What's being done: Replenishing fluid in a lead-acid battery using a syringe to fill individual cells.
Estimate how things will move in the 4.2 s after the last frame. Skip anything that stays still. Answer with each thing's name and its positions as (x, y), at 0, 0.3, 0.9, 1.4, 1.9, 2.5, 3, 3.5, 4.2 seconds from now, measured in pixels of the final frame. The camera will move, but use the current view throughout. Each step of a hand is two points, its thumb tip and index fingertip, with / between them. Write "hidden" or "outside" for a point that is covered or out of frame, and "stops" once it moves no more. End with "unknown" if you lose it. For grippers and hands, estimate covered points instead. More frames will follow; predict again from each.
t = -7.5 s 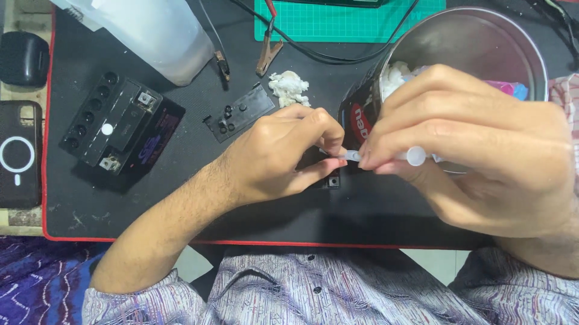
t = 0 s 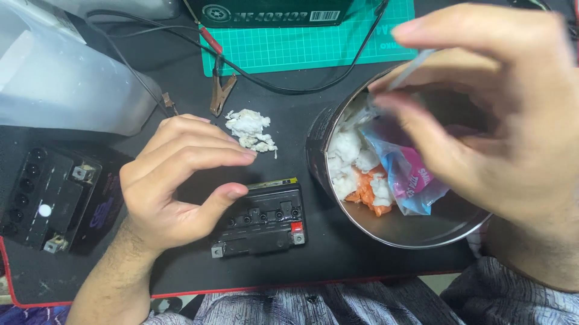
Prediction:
clear plastic syringe: hidden (371, 107) (377, 108) (397, 114) (445, 112) (433, 115) (422, 117) (418, 115) (416, 121)
left hand: (248, 185)/(245, 160) (247, 186)/(244, 161) (254, 184)/(251, 161) (381, 144)/(373, 109) (427, 125)/(413, 123) (416, 125)/(406, 124) (407, 119)/(401, 126) (412, 121)/(399, 124) (402, 116)/(394, 130)

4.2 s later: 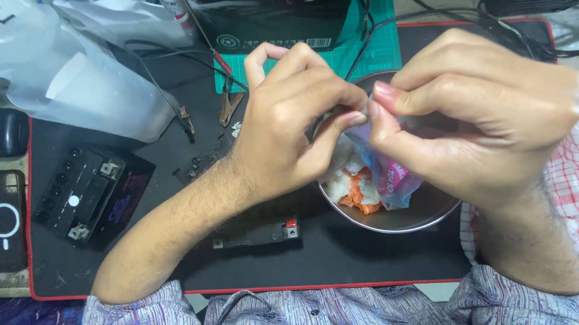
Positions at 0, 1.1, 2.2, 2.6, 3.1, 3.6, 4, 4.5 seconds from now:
clear plastic syringe: (369, 107) (393, 144) (397, 169) (401, 180) (402, 185) (401, 186) (404, 193) (166, 255)
left hand: (359, 103)/(353, 115) (375, 142)/(369, 149) (366, 149)/(378, 166) (362, 151)/(372, 176) (354, 159)/(372, 184) (366, 169)/(384, 186) (372, 172)/(388, 190) (220, 266)/(208, 249)
right hand: (359, 85)/(389, 107) (390, 137)/(429, 157) (399, 183)/(433, 195) (426, 206)/(455, 210) (403, 214)/(433, 214) (389, 202)/(432, 221) (392, 218)/(431, 241) (504, 290)/(474, 256)

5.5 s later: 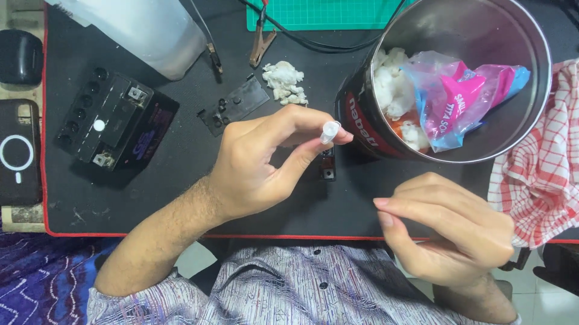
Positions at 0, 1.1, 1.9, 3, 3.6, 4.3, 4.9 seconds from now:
clear plastic syringe: (329, 134) (332, 148) (342, 148) (347, 152) (350, 150) (352, 146) (357, 152)
left hand: (324, 137)/(332, 131) (344, 152)/(338, 136) (350, 120)/(327, 142) (346, 126)/(330, 149) (349, 122)/(336, 142) (349, 120)/(330, 133) (365, 130)/(344, 143)
right hand: (383, 197)/(383, 200) (337, 148)/(338, 147) (336, 148)/(339, 145) (351, 147)/(354, 147) (355, 151)/(353, 145) (354, 150)/(353, 145) (346, 157)/(356, 168)

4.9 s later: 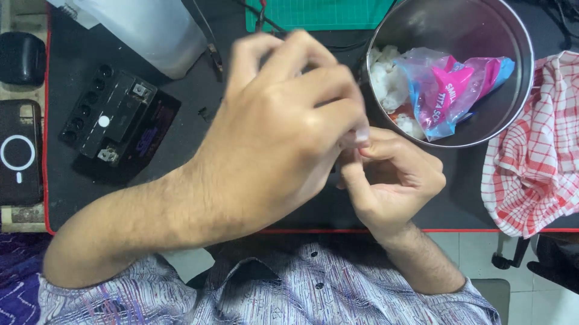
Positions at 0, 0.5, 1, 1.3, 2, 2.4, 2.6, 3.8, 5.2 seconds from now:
clear plastic syringe: (359, 136) (368, 134) (377, 132) (384, 128) (380, 129) (390, 132) (393, 132) (382, 130) (382, 136)
left hand: (368, 110)/(348, 122) (372, 97)/(350, 115) (376, 103)/(352, 119) (364, 105)/(353, 115) (361, 97)/(356, 130) (378, 97)/(357, 137) (370, 104)/(352, 129) (366, 115)/(354, 130) (362, 94)/(336, 135)

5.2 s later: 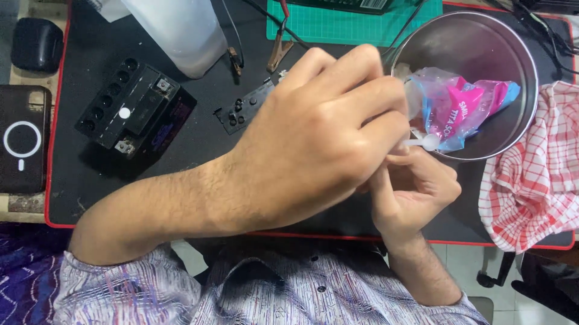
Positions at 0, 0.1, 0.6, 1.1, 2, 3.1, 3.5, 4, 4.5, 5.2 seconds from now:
clear plastic syringe: (407, 143) (407, 143) (416, 130) (410, 134) (406, 120) outside (538, 62) hidden hidden hidden
left hand: (403, 101)/(373, 138) (396, 110)/(368, 132) (358, 116)/(376, 132) (393, 112)/(381, 130) (398, 125)/(404, 136) unknown
right hand: (371, 152)/(375, 170) (372, 155)/(373, 167) (360, 149)/(372, 153) (359, 152)/(369, 168) (375, 154)/(389, 142) (444, 138)/(499, 95) (430, 131)/(517, 76) (430, 130)/(505, 80) (432, 129)/(488, 87) (470, 133)/(446, 128)

